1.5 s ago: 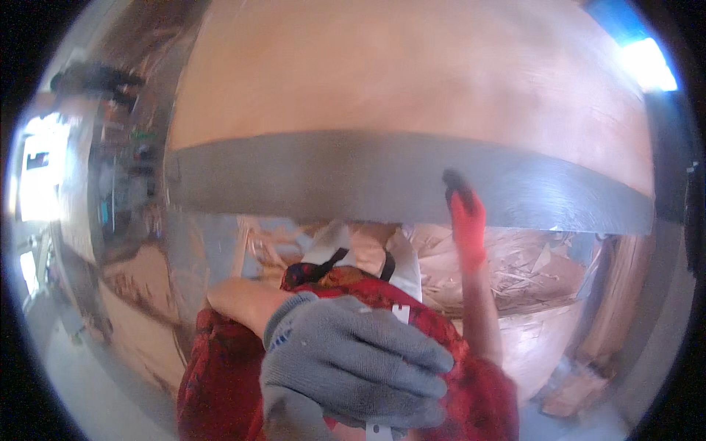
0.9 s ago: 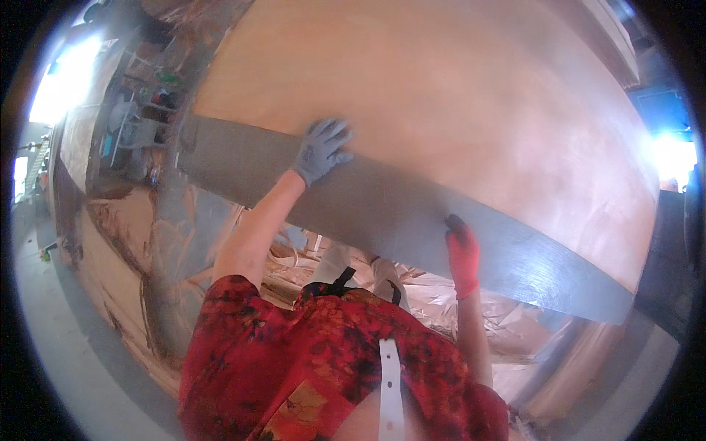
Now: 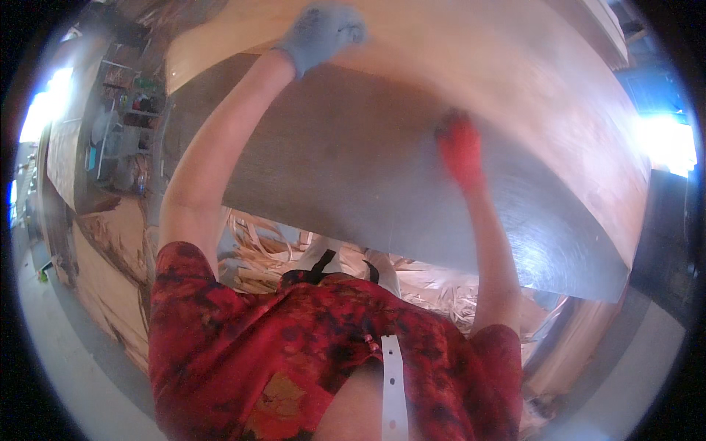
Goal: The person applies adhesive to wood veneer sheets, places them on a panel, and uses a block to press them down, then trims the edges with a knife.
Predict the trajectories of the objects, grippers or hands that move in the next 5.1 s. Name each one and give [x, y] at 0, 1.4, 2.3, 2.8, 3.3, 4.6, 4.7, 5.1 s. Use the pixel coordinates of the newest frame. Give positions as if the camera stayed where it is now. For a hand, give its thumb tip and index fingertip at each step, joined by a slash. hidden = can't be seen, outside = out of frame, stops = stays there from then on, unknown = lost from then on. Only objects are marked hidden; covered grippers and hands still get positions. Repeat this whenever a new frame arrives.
large wood veneer sheet: [452, 61] [432, 73] [473, 69] [386, 41] [378, 41] [596, 170] [509, 80] [509, 80]
left hand: [359, 37]/[353, 37] [321, 150]/[321, 131] [356, 142]/[361, 124] [371, 121]/[376, 117] [373, 127]/[375, 123] [509, 209]/[520, 186] [517, 210]/[527, 188] [503, 199]/[516, 182]
right hand: [438, 133]/[444, 113] [413, 194]/[423, 167] [422, 189]/[436, 164] [414, 185]/[426, 155] [400, 156]/[413, 135] [508, 313]/[521, 304] [508, 324]/[520, 316] [493, 349]/[500, 346]

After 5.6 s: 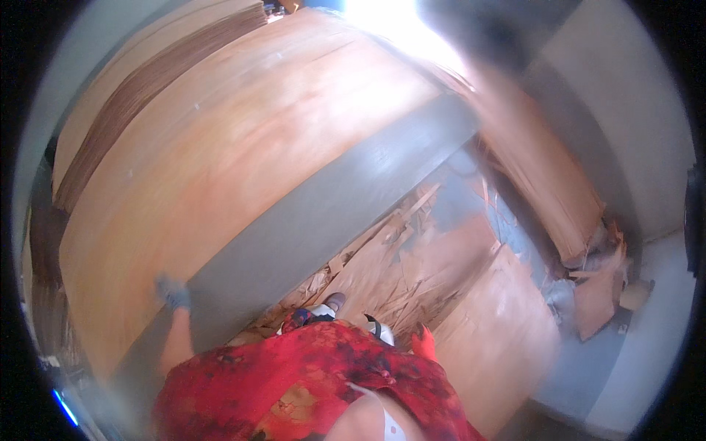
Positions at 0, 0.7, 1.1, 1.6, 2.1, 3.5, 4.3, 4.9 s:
large wood veneer sheet: [226, 160] [378, 79] [374, 68] [379, 69] [356, 66] [318, 39] [299, 47] [305, 35]
left hand: [181, 284]/[168, 273] [397, 133]/[385, 118] [387, 96]/[374, 90] [385, 101]/[369, 97] [391, 109]/[377, 105] [332, 27]/[315, 37] [304, 36]/[293, 45] [308, 44]/[296, 44]
right hand: [414, 335]/[420, 324] [514, 241]/[514, 233] [520, 177]/[518, 172] [516, 133]/[512, 131] [437, 48]/[428, 41] [400, 76]/[392, 81] [399, 75]/[392, 78] [375, 42]/[374, 46]

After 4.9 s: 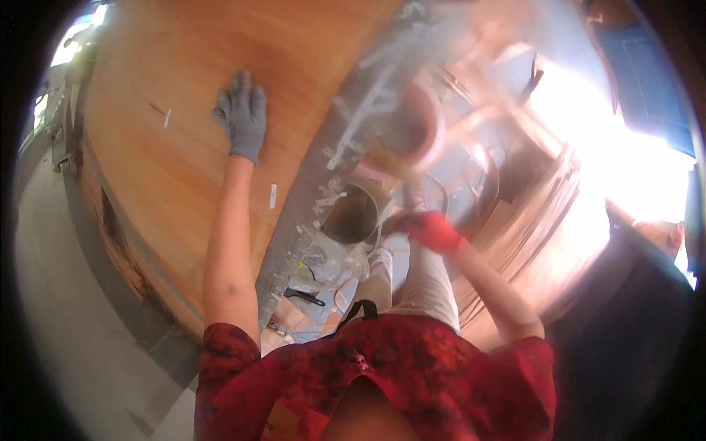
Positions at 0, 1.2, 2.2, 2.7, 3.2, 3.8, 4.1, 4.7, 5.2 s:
large wood veneer sheet: [210, 99] [215, 155] stops
dark hand brush: [395, 165] outside [290, 37] [279, 49] [288, 33] [282, 38] [246, 69] stops
white tape strip: hidden hidden hidden hidden hidden hidden hidden [216, 227] [227, 194]
left hand: [262, 89]/[243, 70] [281, 89]/[262, 67] [235, 265]/[218, 266] [231, 276]/[215, 274] [231, 277]/[215, 276] [215, 280]/[204, 276] [165, 373]/[152, 353] [178, 257]/[189, 246] [219, 205]/[228, 204]
right hand: [399, 233]/[400, 226] [395, 74]/[413, 27] [348, 70]/[355, 41] [338, 82]/[344, 49] [343, 74]/[347, 40] [343, 67]/[341, 10] [254, 162]/[230, 110] [237, 210]/[213, 175] [247, 206]/[219, 177]

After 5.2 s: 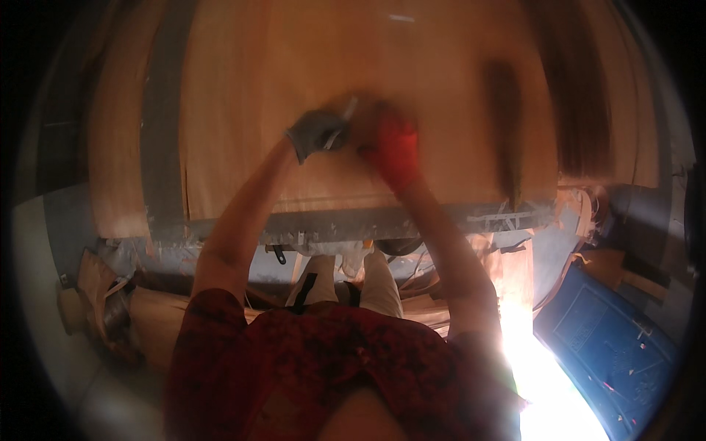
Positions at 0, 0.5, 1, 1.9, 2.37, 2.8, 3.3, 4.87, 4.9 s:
white tape strip: [344, 116] [328, 130] [401, 94] [379, 117] [412, 78] [347, 107] [361, 109] hidden hidden
left hand: [342, 119]/[346, 128] [326, 134]/[322, 140] [398, 106]/[396, 112] [384, 120]/[377, 124] [409, 79]/[406, 83] [374, 86]/[372, 99] [220, 193]/[225, 189] [391, 273]/[391, 268] [394, 275]/[393, 270]
right hand: [361, 151]/[376, 108] [361, 148]/[352, 116] [402, 149]/[435, 109] [408, 145]/[410, 120] [426, 108]/[441, 72] [410, 99]/[404, 79] [425, 110]/[418, 85] [417, 329]/[425, 339] [417, 331]/[424, 339]

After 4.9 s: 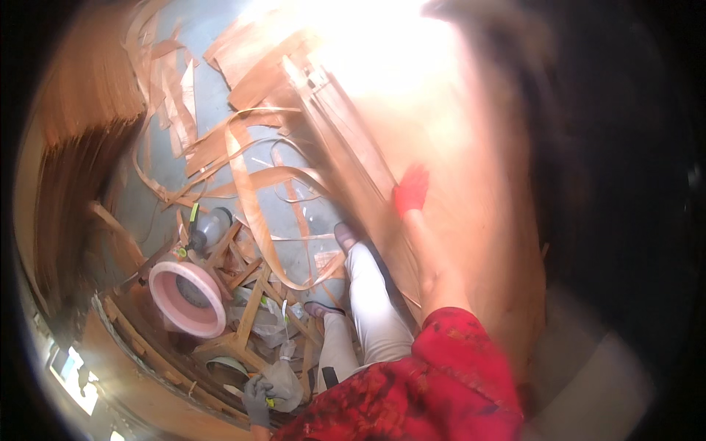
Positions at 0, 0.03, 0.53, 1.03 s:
long pale veneer sheet: [452, 176] [453, 177] [476, 163] [490, 157]
left hand: [260, 385]/[260, 378] [259, 383]/[260, 376] [261, 350]/[261, 341] [260, 334]/[260, 326]
right hand: [396, 187]/[413, 165] [399, 186]/[414, 166] [440, 186]/[445, 189] [468, 184]/[469, 181]

